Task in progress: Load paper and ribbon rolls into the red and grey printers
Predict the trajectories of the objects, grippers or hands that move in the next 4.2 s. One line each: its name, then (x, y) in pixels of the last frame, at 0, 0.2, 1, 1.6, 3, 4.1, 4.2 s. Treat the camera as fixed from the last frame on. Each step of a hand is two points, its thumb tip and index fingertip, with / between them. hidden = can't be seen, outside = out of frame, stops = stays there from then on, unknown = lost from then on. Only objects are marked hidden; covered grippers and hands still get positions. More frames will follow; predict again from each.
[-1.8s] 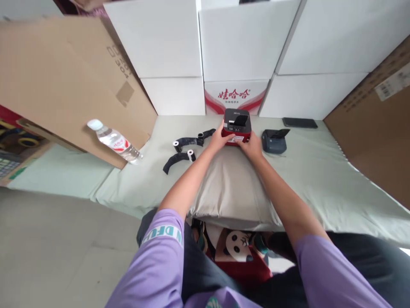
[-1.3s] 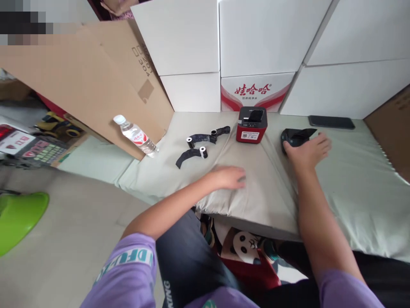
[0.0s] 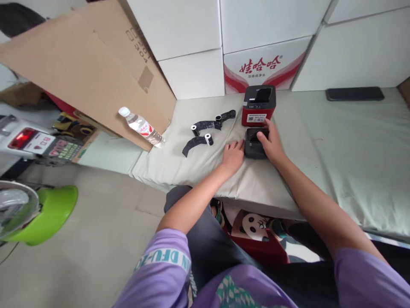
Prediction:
small grey printer: (256, 144) (256, 144) (257, 143) (259, 148) (261, 148) (263, 139) (263, 138)
black ribbon roll with white ends: hidden hidden hidden hidden (271, 99) (219, 130) (220, 130)
left hand: (238, 152)/(244, 143) (240, 152)/(244, 141) (237, 150)/(243, 136) (239, 151)/(248, 141) (246, 154)/(253, 140) unknown
right hand: (255, 132)/(263, 117) (277, 124)/(267, 119) (265, 134)/(263, 120) (267, 125)/(266, 127) (263, 107)/(270, 105) (219, 133)/(215, 127) (219, 134)/(215, 127)

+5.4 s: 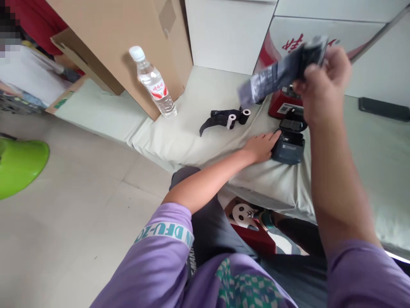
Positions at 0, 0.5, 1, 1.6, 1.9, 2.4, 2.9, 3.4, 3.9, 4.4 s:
black paper roll with white ends: (315, 54) (295, 130) (294, 130) (294, 131) (300, 130) (298, 132) (293, 137) (292, 138) hidden hidden
left hand: (269, 150)/(281, 133) (270, 150)/(281, 133) (271, 150)/(284, 131) (286, 154)/(290, 151) (290, 157)/(295, 154) (286, 158)/(296, 153) (287, 159)/(296, 156) (290, 157)/(296, 154) (281, 149)/(288, 144) (266, 146)/(285, 138)
right hand: (294, 60)/(301, 56) (295, 136)/(293, 130) unknown

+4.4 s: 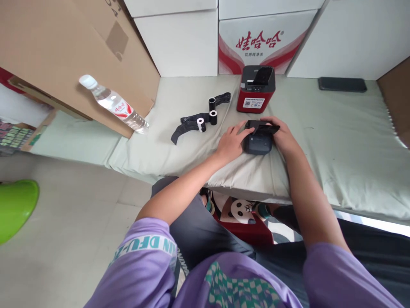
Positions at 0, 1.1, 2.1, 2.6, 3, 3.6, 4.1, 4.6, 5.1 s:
red printer with black lid: (256, 89) (256, 89) (257, 91) (259, 103) (254, 119) stops
small grey printer: (258, 139) (286, 119) (304, 108) stops
left hand: (237, 142)/(253, 130) (235, 143)/(240, 132) (245, 88)/(247, 87) (239, 107)/(246, 110) (231, 114)/(238, 105) (238, 118)/(238, 97) (239, 116)/(237, 92) unknown
right hand: (264, 125)/(258, 121) (275, 128)/(312, 109) (252, 111)/(268, 94) (257, 130)/(273, 110) (273, 125)/(280, 114) (282, 105)/(269, 102) (284, 104)/(272, 104) (284, 105)/(275, 105) (285, 103)/(277, 105)

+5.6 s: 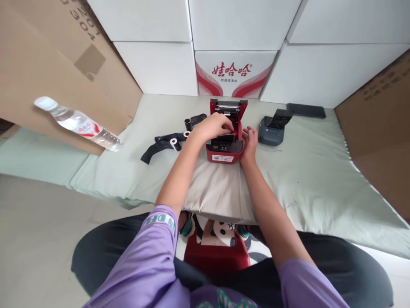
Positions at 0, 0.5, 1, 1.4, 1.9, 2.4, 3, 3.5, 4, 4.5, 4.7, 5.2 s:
black ribbon roll with white ends: (187, 135) (187, 135) (187, 135) (187, 135) (188, 136) (179, 119) (230, 132) (226, 130) (226, 133) (229, 137) (228, 135) (227, 133)
white paper roll with black tail: hidden (226, 136) (175, 91) (167, 122) hidden hidden (168, 123) stops
left hand: (227, 131)/(234, 132) (223, 138)/(226, 136) (180, 100)/(178, 91) (174, 126)/(164, 121) (190, 136)/(189, 127) (182, 118)/(182, 114) (224, 135)/(224, 132) (218, 134)/(223, 130) (219, 135)/(222, 132) (227, 143)/(224, 142) (225, 136)/(223, 140) (225, 131)/(224, 132)
right hand: (251, 127)/(248, 128) (250, 127)/(247, 128) (249, 127)/(247, 128) (248, 127)/(246, 129) (248, 127)/(246, 129) (247, 127)/(245, 129) (246, 127)/(242, 130) (246, 127)/(241, 130) (246, 127)/(240, 131) (246, 127)/(243, 120) stops

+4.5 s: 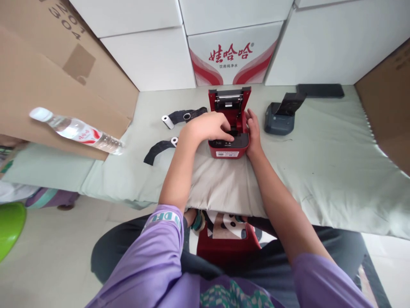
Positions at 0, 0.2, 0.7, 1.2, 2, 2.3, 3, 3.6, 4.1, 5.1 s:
red printer with black lid: (229, 137) (229, 136) (229, 136) (230, 136) (228, 133) (228, 133) (228, 133) (229, 132) (228, 134) (232, 104)
left hand: (231, 138)/(227, 137) (228, 130)/(226, 135) (227, 124)/(226, 127) (229, 128)/(225, 132) (217, 110)/(216, 110) (214, 126)/(221, 113) (216, 124)/(218, 110) (214, 126)/(219, 109) (215, 139)/(220, 128) (216, 130)/(214, 125)
right hand: (250, 119)/(246, 110) (251, 117)/(245, 107) (250, 118)/(244, 108) (252, 118)/(245, 108) (245, 119)/(243, 107) (247, 121)/(240, 110) (244, 124)/(241, 104) (245, 122)/(242, 111) (227, 157)/(238, 130) (274, 113)/(302, 100)

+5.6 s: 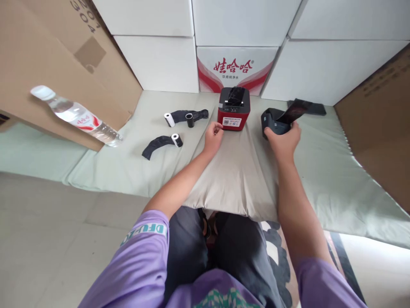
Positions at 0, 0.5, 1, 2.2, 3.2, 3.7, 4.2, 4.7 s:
small grey printer: (275, 124) (234, 143) (229, 148) stops
left hand: (221, 131)/(222, 129) (225, 128)/(232, 125) (225, 131)/(230, 135) (215, 141)/(218, 143) (212, 145)/(220, 147) (211, 147)/(220, 146) (212, 146)/(221, 146) (213, 142)/(218, 138)
right hand: (265, 129)/(284, 120) (222, 154)/(243, 133) (215, 159)/(242, 135) (245, 133)/(242, 135) (251, 132)/(246, 134) stops

